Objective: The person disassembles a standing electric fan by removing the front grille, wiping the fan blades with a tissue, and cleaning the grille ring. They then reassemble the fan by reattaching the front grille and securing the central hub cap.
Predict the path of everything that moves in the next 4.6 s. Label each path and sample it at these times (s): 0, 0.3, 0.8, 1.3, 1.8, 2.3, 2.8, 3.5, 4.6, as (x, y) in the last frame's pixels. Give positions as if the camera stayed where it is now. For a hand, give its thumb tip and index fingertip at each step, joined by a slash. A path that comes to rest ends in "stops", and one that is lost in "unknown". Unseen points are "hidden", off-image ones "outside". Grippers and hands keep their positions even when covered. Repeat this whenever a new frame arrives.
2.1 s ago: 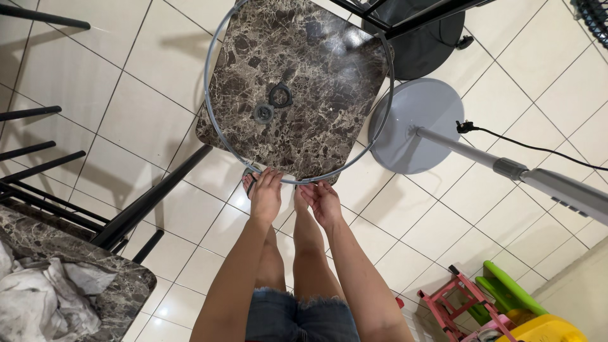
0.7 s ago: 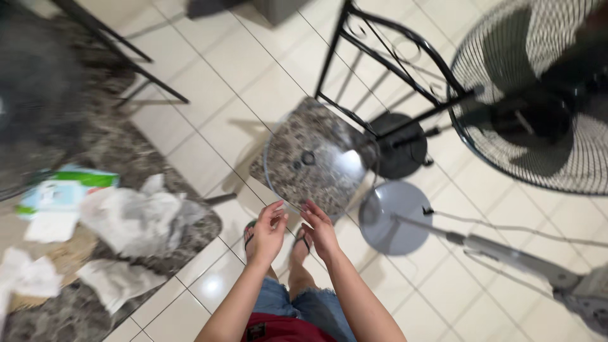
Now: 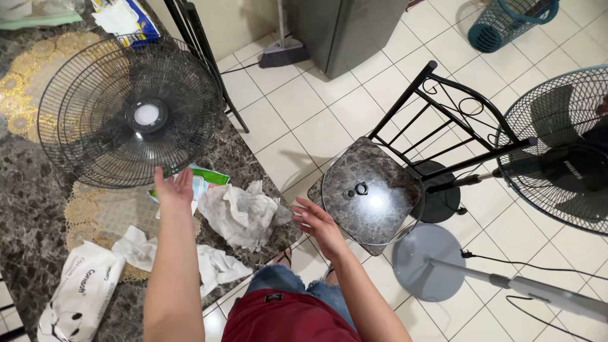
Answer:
front wire grille with white badge: (143, 114) (140, 119) (313, 133) (360, 140) (345, 142) (256, 146) (192, 144) (172, 125) (172, 125)
rear wire grille with open hub: (133, 119) (133, 119) (133, 119) (133, 119) (148, 106) (122, 115) (200, 124) (336, 149) (42, 163)
clear plastic fan blade: (144, 128) (144, 128) (144, 128) (144, 128) (146, 104) (83, 114) (201, 127) (340, 139) (296, 119)
left hand: (160, 166)/(174, 170) (170, 172)/(161, 166) (264, 217)/(266, 201) (186, 145)/(199, 144) (188, 140)/(197, 135) (157, 209)/(150, 200) (195, 224)/(190, 210) (273, 227)/(267, 208) (89, 284)/(78, 277)
right hand: (304, 213)/(299, 200) (309, 213)/(301, 202) (358, 215)/(363, 185) (390, 228)/(397, 198) (379, 218)/(384, 193) (302, 191)/(303, 172) (257, 175)/(249, 166) (335, 171)/(318, 131) (295, 138)/(296, 100)

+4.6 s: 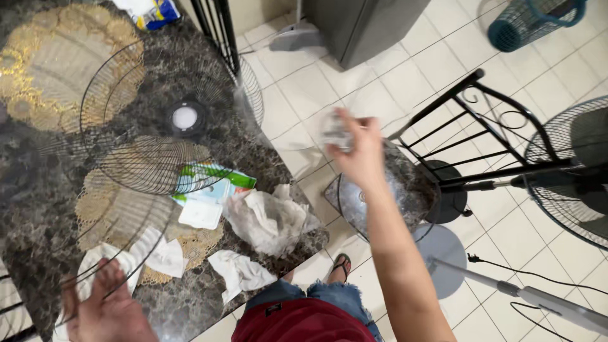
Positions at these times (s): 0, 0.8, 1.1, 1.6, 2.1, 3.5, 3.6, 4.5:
rear wire grille with open hub: (43, 152) (65, 199) (151, 144) (451, 193) (576, 341) outside outside outside
clear plastic fan blade: (338, 131) (202, 122) (209, 119) (209, 119) hidden hidden hidden hidden
left hand: (92, 287)/(78, 277) (139, 341)/(114, 321) (172, 287)/(152, 261) (339, 260)/(339, 225) (456, 301)/(447, 258) (565, 264)/(565, 282) (559, 262)/(561, 280) (586, 243)/(581, 261)
right hand: (329, 148)/(337, 107) (218, 158)/(204, 140) (306, 144)/(290, 125) (515, 295)/(502, 266) outside outside outside outside

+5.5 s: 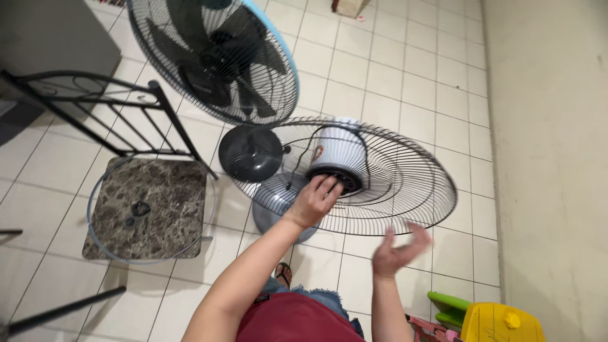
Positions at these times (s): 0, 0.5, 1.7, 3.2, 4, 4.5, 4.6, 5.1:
rear wire grille with open hub: (336, 178) (363, 177) (367, 218) (325, 177) (326, 173) (327, 172) stops
black plastic lock nut: (141, 209) (141, 209) (155, 189) (327, 180) (327, 180) (330, 180) stops
left hand: (332, 194)/(340, 182) (316, 217)/(323, 194) (175, 208)/(167, 195) (331, 196)/(313, 177) (333, 192)/(317, 175) (325, 194)/(333, 177) (325, 196)/(336, 179) (332, 195)/(333, 186)
right hand: (387, 224)/(404, 219) (351, 197)/(364, 180) unknown

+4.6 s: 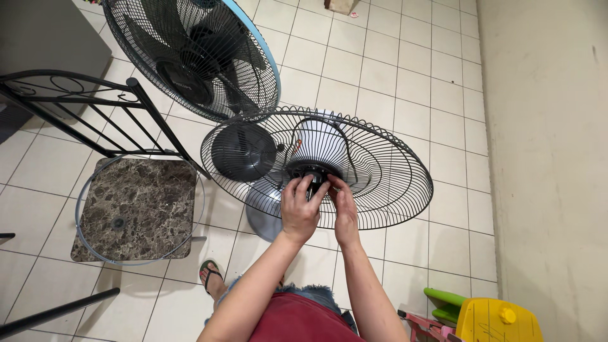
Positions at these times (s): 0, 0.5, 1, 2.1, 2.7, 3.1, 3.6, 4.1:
left hand: (315, 198)/(325, 181) (322, 197)/(322, 188) (322, 194)/(322, 177) (316, 199)/(309, 183) (327, 215)/(326, 210) (331, 205)/(328, 201) (324, 204)/(319, 194) (320, 202)/(311, 190)

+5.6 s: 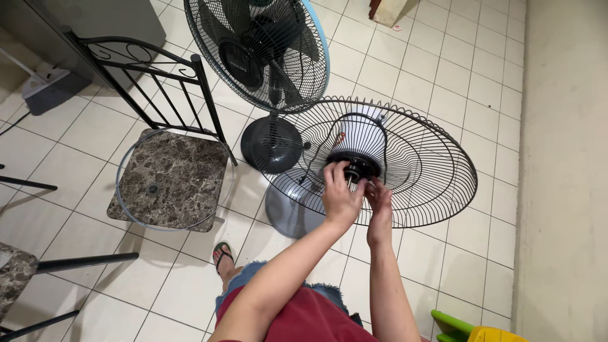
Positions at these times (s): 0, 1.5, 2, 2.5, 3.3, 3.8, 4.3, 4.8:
rear wire grille with open hub: (355, 165) (358, 160) (354, 168) (354, 171) (359, 177) stops
black plastic lock nut: (353, 172) (357, 168) (349, 178) (349, 177) (355, 179) (357, 187) stops
left hand: (366, 182)/(346, 162) (351, 180)/(364, 173) (358, 191)/(341, 171) (352, 193)/(353, 171) (345, 194)/(349, 174) (240, 226)/(235, 217) (92, 235)/(93, 231) outside
right hand: (391, 191)/(372, 178) (385, 195)/(365, 187) (365, 193)/(361, 179) (361, 192)/(359, 177) (357, 196)/(364, 174) (223, 239)/(213, 207) (109, 283)/(89, 248) (40, 274)/(23, 245)

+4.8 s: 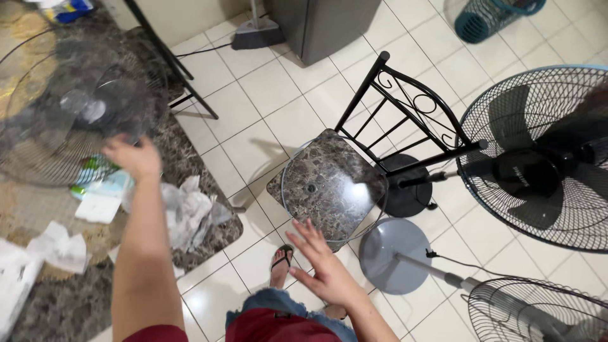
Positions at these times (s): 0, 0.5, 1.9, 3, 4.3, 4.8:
front wire grille with white badge: (87, 110) (86, 111) (115, 112) (339, 193) (343, 201) (343, 201)
clear plastic fan blade: (81, 105) (74, 109) (352, 184) (422, 237) outside outside
left hand: (144, 137)/(123, 135) (154, 144)/(93, 147) (113, 146)/(134, 146) (302, 233)/(301, 225) (417, 327)/(427, 296) outside
right hand: (290, 272)/(286, 233) (263, 263)/(252, 230) (365, 275)/(380, 243) (408, 335)/(433, 306) outside outside

